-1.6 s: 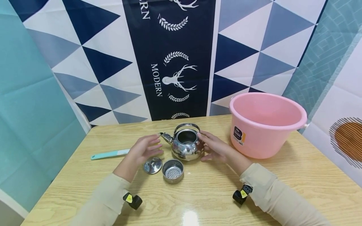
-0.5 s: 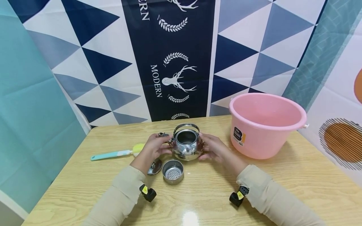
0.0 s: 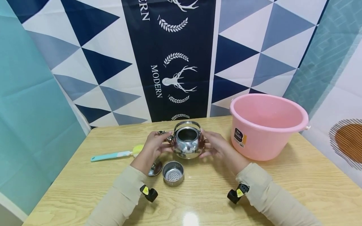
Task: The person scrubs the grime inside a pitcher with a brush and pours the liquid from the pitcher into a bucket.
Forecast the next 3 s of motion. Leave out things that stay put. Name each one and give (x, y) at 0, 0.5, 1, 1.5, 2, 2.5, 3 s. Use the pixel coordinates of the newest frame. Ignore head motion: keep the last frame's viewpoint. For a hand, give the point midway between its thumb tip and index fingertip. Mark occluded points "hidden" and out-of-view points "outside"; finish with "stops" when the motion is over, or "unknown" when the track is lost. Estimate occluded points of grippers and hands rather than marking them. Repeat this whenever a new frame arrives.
stainless steel pitcher: (187, 143) (187, 139) (191, 135) (198, 127) (206, 118) (215, 108) (229, 97)
left hand: (173, 133) (171, 128) (175, 124) (179, 115) (184, 105) (193, 94) (207, 82)
right hand: (206, 131) (206, 127) (210, 123) (217, 113) (225, 103) (236, 92) (252, 84)

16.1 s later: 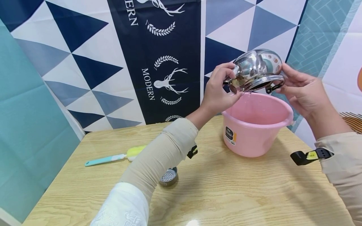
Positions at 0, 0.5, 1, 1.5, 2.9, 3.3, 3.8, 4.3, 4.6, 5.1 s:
stainless steel pitcher: (257, 70) (261, 71) (262, 69) (265, 67) (264, 73) (251, 77) (244, 81) (237, 93) (227, 101) (205, 112)
left hand: (244, 85) (246, 87) (246, 87) (248, 86) (250, 92) (240, 93) (230, 87) (217, 90) (206, 91) (186, 96)
right hand: (286, 75) (287, 78) (289, 77) (291, 74) (290, 79) (278, 84) (273, 85) (265, 87) (254, 91) (225, 100)

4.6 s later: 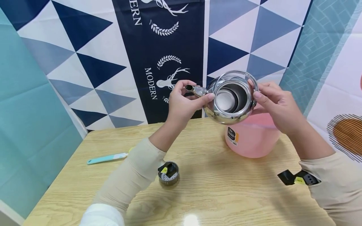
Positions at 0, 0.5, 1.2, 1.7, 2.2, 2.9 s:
stainless steel pitcher: (230, 100) (208, 112) (190, 125) (186, 133) (184, 141) hidden
left hand: (209, 90) (189, 96) (172, 112) (172, 121) (171, 130) unknown
right hand: (257, 91) (228, 99) (206, 112) (202, 121) (199, 127) unknown

